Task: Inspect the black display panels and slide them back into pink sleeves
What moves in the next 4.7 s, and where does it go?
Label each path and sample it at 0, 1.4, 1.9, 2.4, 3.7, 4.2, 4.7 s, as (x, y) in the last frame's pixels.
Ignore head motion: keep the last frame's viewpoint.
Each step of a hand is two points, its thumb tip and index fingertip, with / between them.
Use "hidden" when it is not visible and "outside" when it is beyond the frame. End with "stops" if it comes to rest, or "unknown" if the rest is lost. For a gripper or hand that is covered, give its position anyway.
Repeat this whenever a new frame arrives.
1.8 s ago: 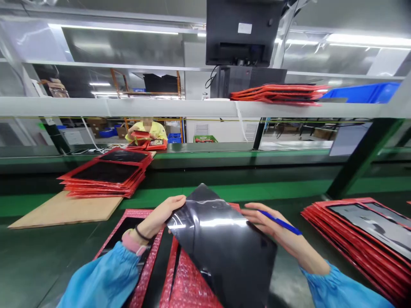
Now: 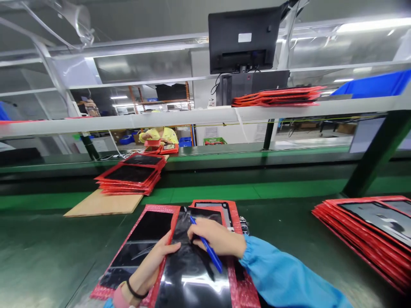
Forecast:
blue pen: (206, 245) (278, 225) (246, 243) (247, 240) (215, 223) (218, 219) (235, 213)
black display panel: (194, 265) (141, 246) (148, 222) stops
pink bubble sleeve: (164, 261) (164, 249) (160, 206) stops
black display panel: (217, 213) (217, 213) (217, 213) (215, 213) (182, 152) (180, 150) (197, 168)
left hand: (183, 243)/(184, 222) (133, 234)/(132, 234) (181, 227)/(180, 225) (195, 223)/(192, 222) (197, 196)/(183, 181) (191, 195)/(179, 181) (186, 196)/(176, 181)
right hand: (196, 243)/(191, 244) (257, 205)/(247, 206) (225, 240)/(235, 245) (227, 239)/(236, 244) (208, 220)/(207, 228) (208, 221)/(205, 221) (218, 215)/(218, 217)

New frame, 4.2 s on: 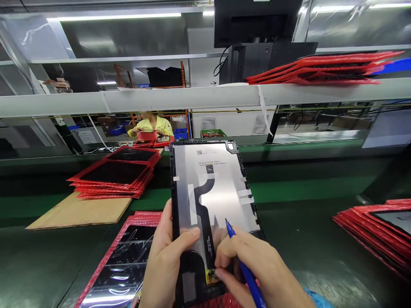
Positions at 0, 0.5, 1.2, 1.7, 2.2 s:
blue pen: (246, 269) (291, 278) (347, 286) (300, 236) (312, 236)
black display panel: (213, 218) (210, 215) (210, 212) (207, 194) (225, 212)
left hand: (199, 222)/(177, 192) (191, 225)/(173, 193) (188, 225)/(166, 193) (191, 214)/(191, 205) (227, 249)/(242, 250)
right hand: (228, 266)/(227, 277) (255, 275)/(258, 287) (260, 224)/(263, 242) (253, 204)/(250, 188) (289, 226)/(249, 195)

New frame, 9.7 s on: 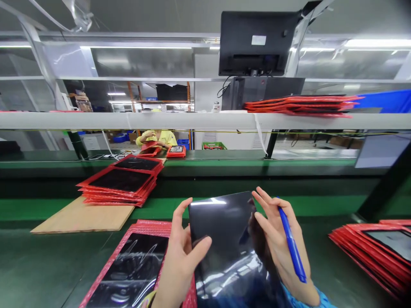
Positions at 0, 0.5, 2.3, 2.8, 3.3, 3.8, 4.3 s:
blue pen: (290, 242) (277, 253) outside (286, 304) (275, 303) (280, 299) (284, 290)
black display panel: (232, 255) (232, 284) hidden hidden (139, 269) (158, 262) (158, 262)
pink bubble sleeve: (190, 295) (190, 295) hidden hidden (180, 262) stops
left hand: (210, 231)/(186, 199) (202, 230)/(198, 221) unknown
right hand: (258, 211)/(270, 206) (260, 242)/(256, 239) (276, 275)/(256, 262) (253, 278)/(252, 285) (245, 293)/outside (246, 284)/(261, 305) (255, 273)/(265, 296)

